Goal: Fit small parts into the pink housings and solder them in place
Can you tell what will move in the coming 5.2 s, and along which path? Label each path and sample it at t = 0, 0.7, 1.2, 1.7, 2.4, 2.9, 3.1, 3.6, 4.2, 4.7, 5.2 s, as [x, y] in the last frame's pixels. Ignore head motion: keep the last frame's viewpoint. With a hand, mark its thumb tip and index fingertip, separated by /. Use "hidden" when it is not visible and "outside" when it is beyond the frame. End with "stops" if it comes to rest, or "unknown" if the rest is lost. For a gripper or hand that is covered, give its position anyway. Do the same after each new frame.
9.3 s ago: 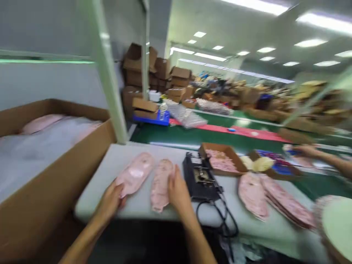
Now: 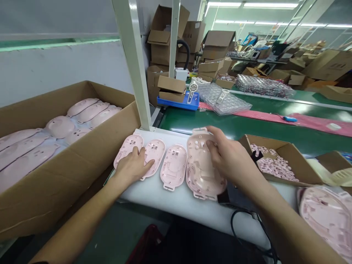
pink oval plastic housing: [198, 175] [195, 182] stops
pink oval plastic housing: [205, 165] [206, 131] [187, 144] [190, 142] [194, 140] stops
left hand: [153, 159]/[145, 150] [200, 214]/[195, 190] [175, 154]/[183, 143] [184, 147]/[186, 128] [177, 145]/[179, 146] [181, 145]/[181, 147] [181, 145]/[180, 149] [181, 146]/[178, 149] stops
right hand: [212, 145]/[206, 133] [199, 120]/[190, 114] [185, 137]/[177, 133] [184, 144]/[179, 145] [186, 143]/[185, 147] [186, 143]/[184, 145] [187, 144]/[184, 145] [184, 145]/[187, 147] [185, 145]/[188, 148] [186, 144]/[186, 144] [182, 145]/[186, 144]

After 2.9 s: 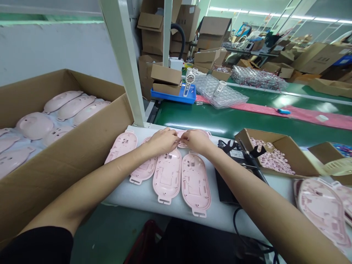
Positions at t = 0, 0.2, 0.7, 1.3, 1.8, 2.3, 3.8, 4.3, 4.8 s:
right hand: [183, 140]/[181, 142] [184, 141]/[180, 142] [181, 142]/[183, 144] [181, 142]/[185, 144] [182, 141]/[183, 141] [178, 142]/[182, 141] [287, 147]/[292, 140] unknown

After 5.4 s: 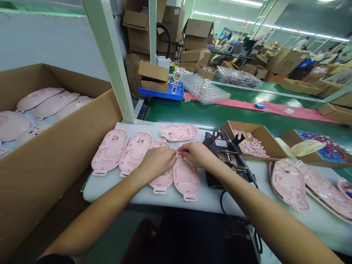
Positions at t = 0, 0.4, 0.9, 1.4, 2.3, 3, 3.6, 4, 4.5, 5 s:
left hand: [175, 156]/[173, 157] [177, 159]/[176, 160] [179, 161]/[179, 158] [180, 160]/[179, 160] [154, 160]/[160, 163] [154, 156]/[156, 157] [155, 158]/[158, 158] [145, 146]/[154, 144] [141, 153]/[153, 157] [141, 162]/[143, 176]
right hand: [182, 153]/[178, 154] [183, 148]/[178, 145] [184, 151]/[177, 145] [183, 155]/[177, 146] [165, 154]/[164, 154] [160, 144]/[157, 145] [160, 150]/[157, 143] [158, 146]/[152, 143] [143, 171]/[141, 174] [149, 164]/[148, 165]

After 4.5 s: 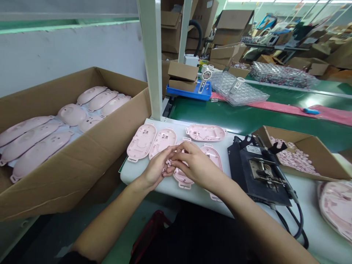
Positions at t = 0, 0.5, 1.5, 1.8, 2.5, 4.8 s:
handful of small pink parts: [168, 164] [165, 163] [160, 160] hidden hidden hidden
left hand: [174, 146]/[182, 151] [174, 154]/[173, 166] [164, 151]/[164, 163] [161, 141]/[160, 143] [158, 140]/[159, 141] unknown
right hand: [173, 162]/[170, 164] [179, 156]/[178, 158] [182, 153]/[181, 153] [171, 133]/[171, 135] [164, 132]/[167, 135] outside

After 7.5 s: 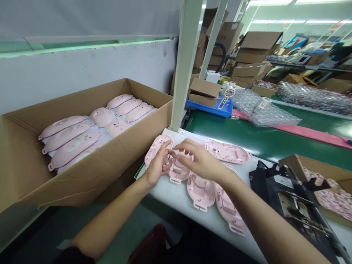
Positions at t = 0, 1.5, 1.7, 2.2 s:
left hand: [164, 145]/[172, 141] [156, 151]/[157, 146] [156, 152]/[159, 145] [156, 151]/[160, 145]
right hand: [179, 156]/[173, 150] [162, 137]/[160, 136] [164, 140]/[161, 136] [161, 140]/[161, 136]

